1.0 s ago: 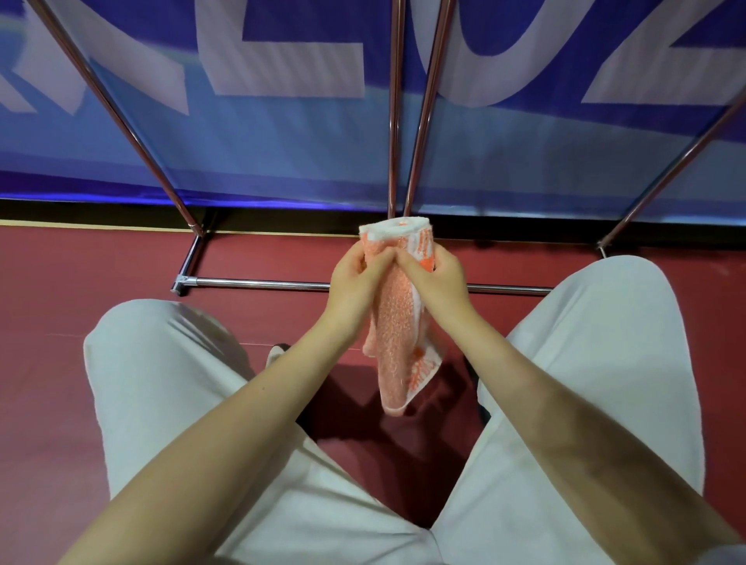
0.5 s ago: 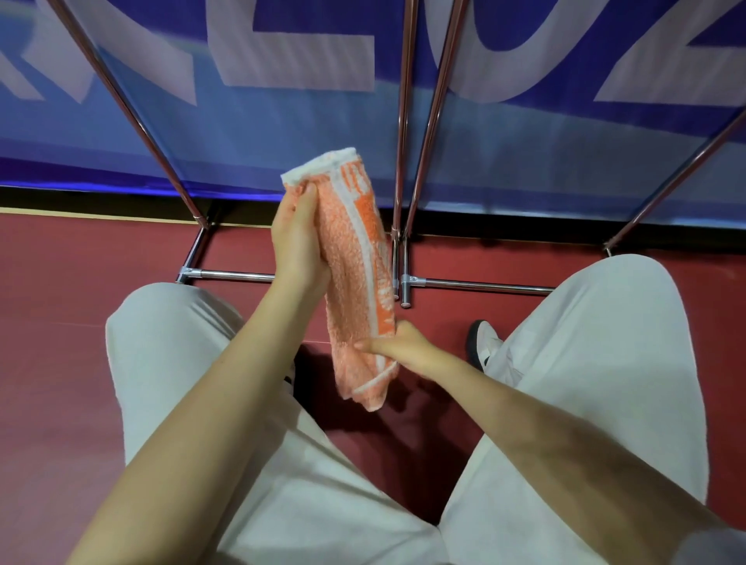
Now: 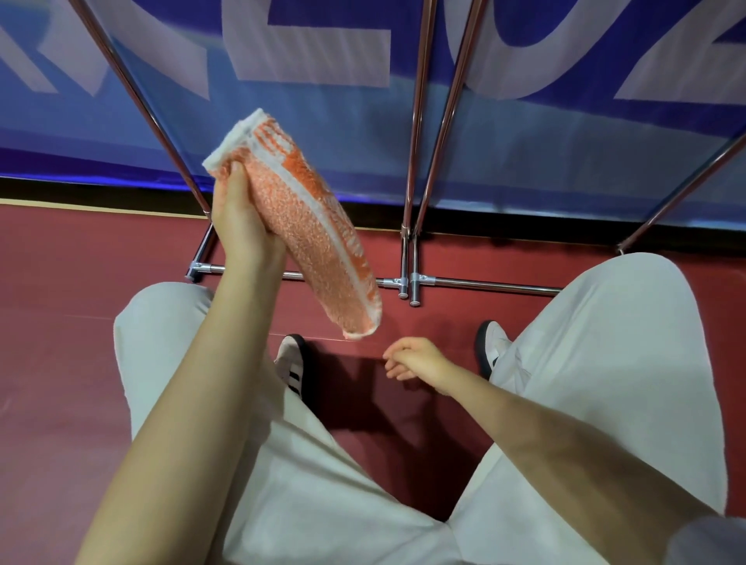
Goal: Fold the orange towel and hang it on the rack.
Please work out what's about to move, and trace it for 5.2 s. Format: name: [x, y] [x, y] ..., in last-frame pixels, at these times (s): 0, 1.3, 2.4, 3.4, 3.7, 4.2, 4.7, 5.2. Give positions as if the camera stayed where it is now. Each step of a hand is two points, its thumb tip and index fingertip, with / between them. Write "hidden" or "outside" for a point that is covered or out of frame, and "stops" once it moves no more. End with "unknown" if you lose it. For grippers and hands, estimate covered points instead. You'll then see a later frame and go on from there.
orange towel with white trim: [305, 221] [337, 214] outside outside outside outside outside outside
left hand: [246, 170]/[255, 159] [271, 161]/[275, 151] outside outside outside outside outside outside
right hand: [391, 355]/[384, 358] [432, 293]/[428, 284] [350, 99]/[357, 87] outside outside outside outside outside

